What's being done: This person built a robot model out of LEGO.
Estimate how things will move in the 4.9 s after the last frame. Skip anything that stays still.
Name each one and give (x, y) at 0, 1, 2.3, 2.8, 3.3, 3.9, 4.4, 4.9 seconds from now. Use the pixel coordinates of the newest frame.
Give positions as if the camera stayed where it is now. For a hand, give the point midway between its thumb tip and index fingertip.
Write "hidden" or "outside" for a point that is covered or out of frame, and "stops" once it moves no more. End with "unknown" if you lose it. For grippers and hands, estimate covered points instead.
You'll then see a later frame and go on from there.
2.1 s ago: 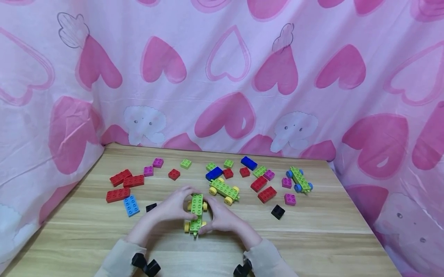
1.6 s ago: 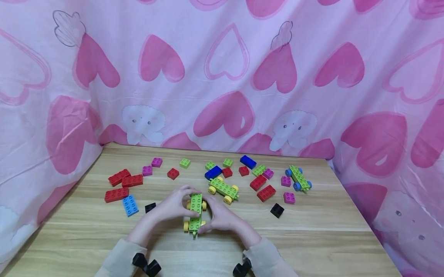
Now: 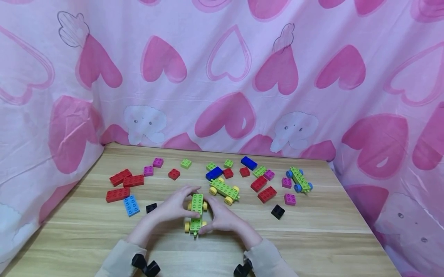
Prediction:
right hand: (199, 215) (200, 214) (228, 176) stops

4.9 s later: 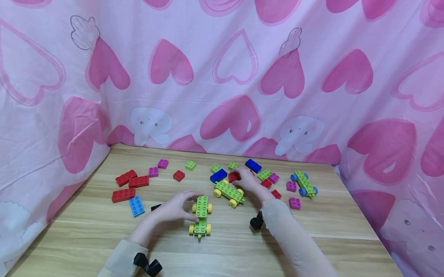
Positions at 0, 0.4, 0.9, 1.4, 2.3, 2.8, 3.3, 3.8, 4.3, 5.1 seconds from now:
small red square LEGO brick: (234, 176) (234, 176) (232, 171) (222, 171) (206, 189) (204, 193) (203, 197) stops
right hand: (231, 178) (231, 178) (230, 172) (219, 171) (204, 189) (202, 194) (200, 198) stops

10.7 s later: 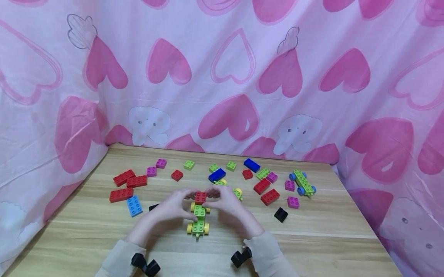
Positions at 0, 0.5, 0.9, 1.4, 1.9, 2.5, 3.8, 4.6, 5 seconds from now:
green LEGO car with yellow wheels and stacked green bricks: (199, 216) (198, 216) (194, 212) (186, 207) (182, 202) stops
small red square LEGO brick: (201, 198) (199, 198) (196, 193) (188, 188) (184, 183) stops
left hand: (200, 205) (198, 204) (194, 200) (185, 193) (180, 188) stops
right hand: (201, 200) (201, 199) (197, 195) (189, 189) (185, 185) (184, 184) (192, 181) (216, 183) (225, 188)

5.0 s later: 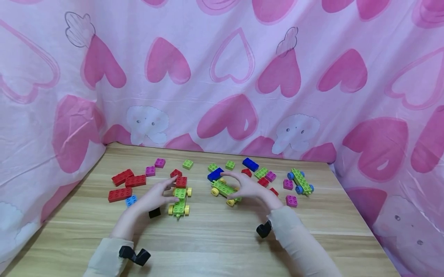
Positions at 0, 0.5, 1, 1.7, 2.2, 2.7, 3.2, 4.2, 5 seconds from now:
right hand: (224, 187) (226, 191) (224, 193) (224, 194) (224, 195) (224, 195) (225, 195) (228, 195) (228, 198)

